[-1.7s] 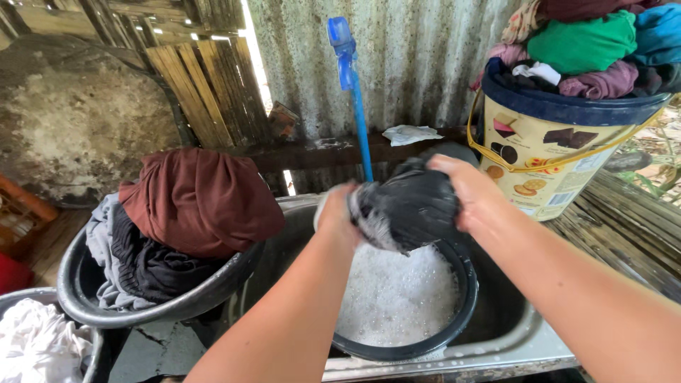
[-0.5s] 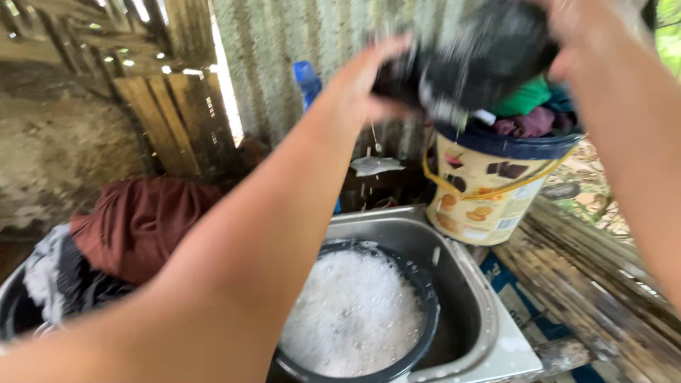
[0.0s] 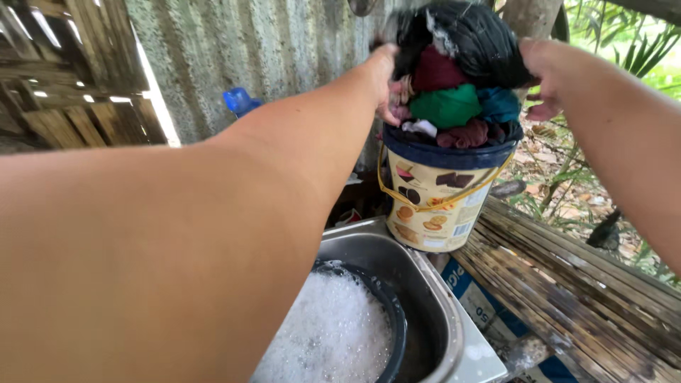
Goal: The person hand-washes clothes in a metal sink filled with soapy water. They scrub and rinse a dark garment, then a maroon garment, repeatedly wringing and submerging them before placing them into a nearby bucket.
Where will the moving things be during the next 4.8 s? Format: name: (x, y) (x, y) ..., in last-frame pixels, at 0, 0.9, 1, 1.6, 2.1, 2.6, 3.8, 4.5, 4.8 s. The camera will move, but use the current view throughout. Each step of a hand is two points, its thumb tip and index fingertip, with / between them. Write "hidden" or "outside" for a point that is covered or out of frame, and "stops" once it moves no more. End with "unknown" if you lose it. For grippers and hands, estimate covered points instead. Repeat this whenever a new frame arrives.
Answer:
black garment: (466, 37) (415, 22) (404, 24) (353, 63) (353, 63) (353, 63) hidden hidden hidden
maroon garment: (50, 302) (50, 302) (50, 302) (50, 302) (42, 314) (193, 245) (282, 317) (297, 281) (299, 305)
left hand: (408, 51)/(408, 67) (378, 76)/(365, 85) (361, 87)/(351, 96) (265, 236)/(256, 237) (128, 304)/(61, 289) (181, 161)/(177, 167) (273, 353)/(252, 314) (279, 353)/(269, 346) (306, 321)/(296, 323)
right hand: (516, 69)/(513, 70) (432, 18)/outside (406, 28)/outside (270, 217)/(259, 177) (234, 302)/(234, 273) (246, 290)/(225, 281) (294, 374)/(298, 311) (314, 340)/(303, 287) (318, 302)/(321, 290)

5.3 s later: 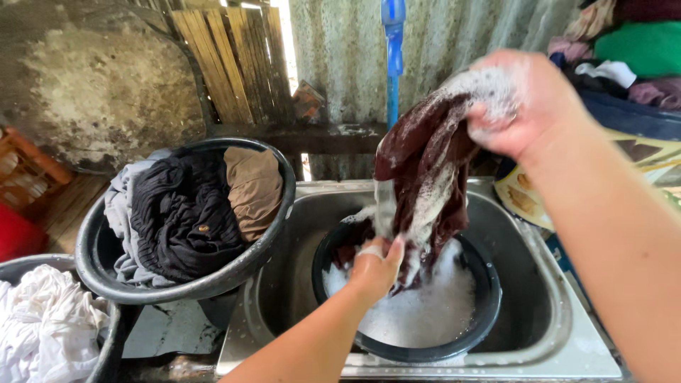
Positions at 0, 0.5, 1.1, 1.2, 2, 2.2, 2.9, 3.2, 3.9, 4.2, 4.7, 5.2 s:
maroon garment: (426, 181) (412, 234) (425, 257) (421, 268) (441, 248) (450, 256) (420, 250) (422, 256) (420, 250) (429, 260) (441, 252) (425, 253)
left hand: (402, 241)/(392, 250) (428, 290)/(403, 273) (424, 219)/(413, 230) (455, 211)/(447, 220) (401, 216)/(394, 228) (465, 221)/(438, 208) (401, 208)/(386, 229) (430, 207)/(405, 209) (393, 207)/(382, 218) (447, 198)/(422, 199) (433, 203)/(426, 223) (417, 234)/(402, 234)
right hand: (484, 67)/(486, 77) (437, 176)/(424, 183) (434, 214)/(409, 228) (425, 223)/(402, 237) (479, 220)/(448, 217) (450, 233)/(422, 254) (444, 188)/(413, 203) (459, 219)/(432, 226) (431, 203)/(420, 212) (461, 207)/(451, 228) (422, 217)/(410, 226) (448, 233)/(426, 245)

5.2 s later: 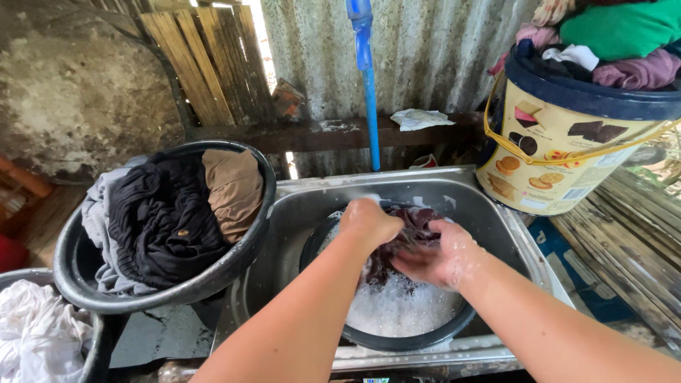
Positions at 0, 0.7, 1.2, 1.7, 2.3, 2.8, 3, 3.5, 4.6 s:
maroon garment: (402, 243) (403, 246) (406, 264) (385, 258) (420, 280) (390, 260) (407, 220) (413, 257) (424, 249)
left hand: (395, 224)/(382, 225) (387, 200)/(374, 201) (460, 232)/(453, 221) (389, 204)/(394, 224) (484, 245)/(465, 242) (395, 225)/(396, 224) (404, 265)/(393, 252) (399, 214)/(394, 203) (399, 211)/(386, 217)
right hand: (426, 221)/(406, 235) (405, 193)/(384, 209) (434, 218)/(406, 226) (396, 201)/(374, 209) (435, 207)/(399, 225) (414, 189)/(401, 204) (420, 135)/(409, 144) (424, 194)/(418, 206) (482, 187)/(439, 204)

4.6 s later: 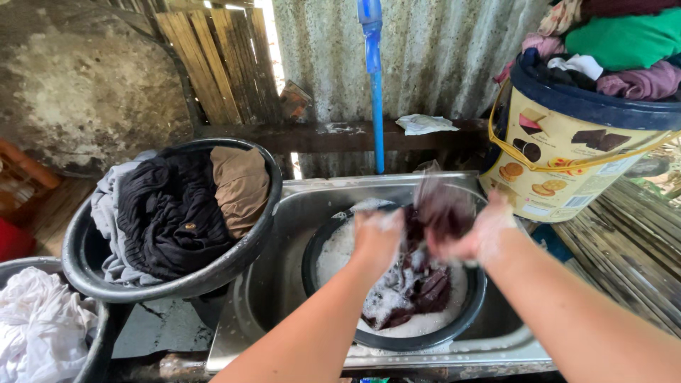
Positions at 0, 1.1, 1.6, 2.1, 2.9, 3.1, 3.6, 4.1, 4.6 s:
maroon garment: (426, 250) (417, 250) (412, 250) (419, 254) (384, 261) (382, 257) (407, 266) (376, 264) (401, 267)
left hand: (402, 212)/(389, 218) (458, 177)/(447, 185) (404, 196)/(406, 198) (464, 216)/(454, 212) (400, 191)/(410, 216) (417, 203)/(409, 208) (408, 198)/(404, 205) (395, 212)/(381, 225) (423, 180)/(410, 195)
right hand: (485, 190)/(442, 206) (432, 209)/(413, 222) (425, 201)/(407, 207) (441, 206)/(413, 219) (399, 195)/(385, 225) (435, 202)/(406, 241) (418, 195)/(403, 207) (408, 201)/(371, 248) (402, 188)/(381, 197)

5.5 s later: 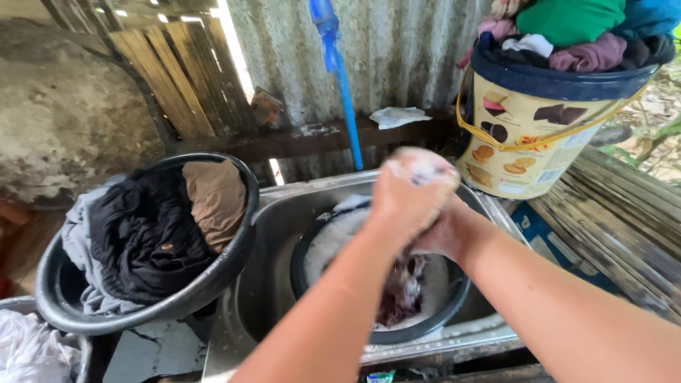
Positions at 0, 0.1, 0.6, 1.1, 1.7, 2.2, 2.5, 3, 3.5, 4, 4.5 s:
maroon garment: (404, 277) (406, 272) (390, 253) (397, 266) (390, 258) (394, 197) (396, 201) (398, 270) (390, 245) (400, 262) (390, 252)
left hand: (450, 178)/(445, 178) (459, 183)/(448, 194) (382, 193)/(393, 208) (449, 177)/(433, 172) (353, 197)/(363, 207) (375, 204)/(398, 229) (414, 231)/(394, 238) (445, 180)/(430, 179) (347, 190)/(352, 206) (411, 181)/(396, 188) (361, 184)/(361, 194)
right hand: (423, 156)/(385, 172) (408, 163)/(381, 175) (381, 192)/(381, 199) (402, 173)/(374, 198) (379, 200)/(381, 200) (424, 123)/(399, 118) (418, 145)/(399, 137) (394, 185)/(372, 199) (394, 193)/(369, 194) (420, 176)/(392, 189) (380, 196)/(374, 206)

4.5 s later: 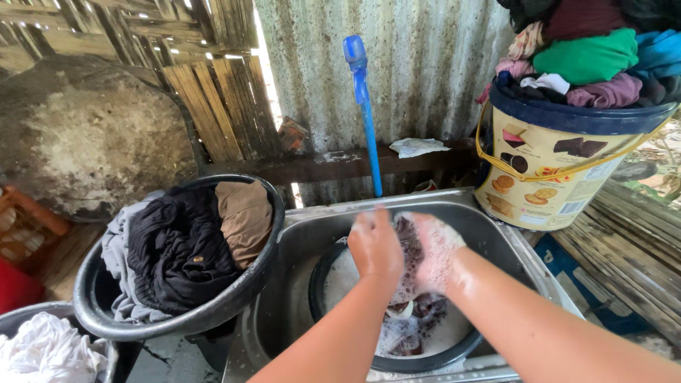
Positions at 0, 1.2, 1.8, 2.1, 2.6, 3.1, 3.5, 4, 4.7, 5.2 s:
maroon garment: (410, 274) (419, 256) (428, 247) (424, 221) (418, 277) (425, 227) (420, 222) (425, 271) (417, 247) (407, 265)
left hand: (383, 207)/(382, 217) (384, 208)/(387, 220) (399, 202)/(395, 209) (392, 218)/(394, 221) (420, 216)/(410, 219) (390, 232)/(397, 249) (384, 214)/(386, 236) (434, 211)/(427, 216) (430, 193)/(413, 192) (387, 228)/(375, 233)
right hand: (401, 219)/(394, 228) (409, 207)/(400, 215) (424, 182)/(407, 190) (457, 164)/(425, 170) (399, 260)/(392, 224) (462, 167)/(434, 178) (456, 168)/(424, 176) (417, 211)/(404, 220) (422, 197)/(399, 217) (396, 230)/(396, 243)

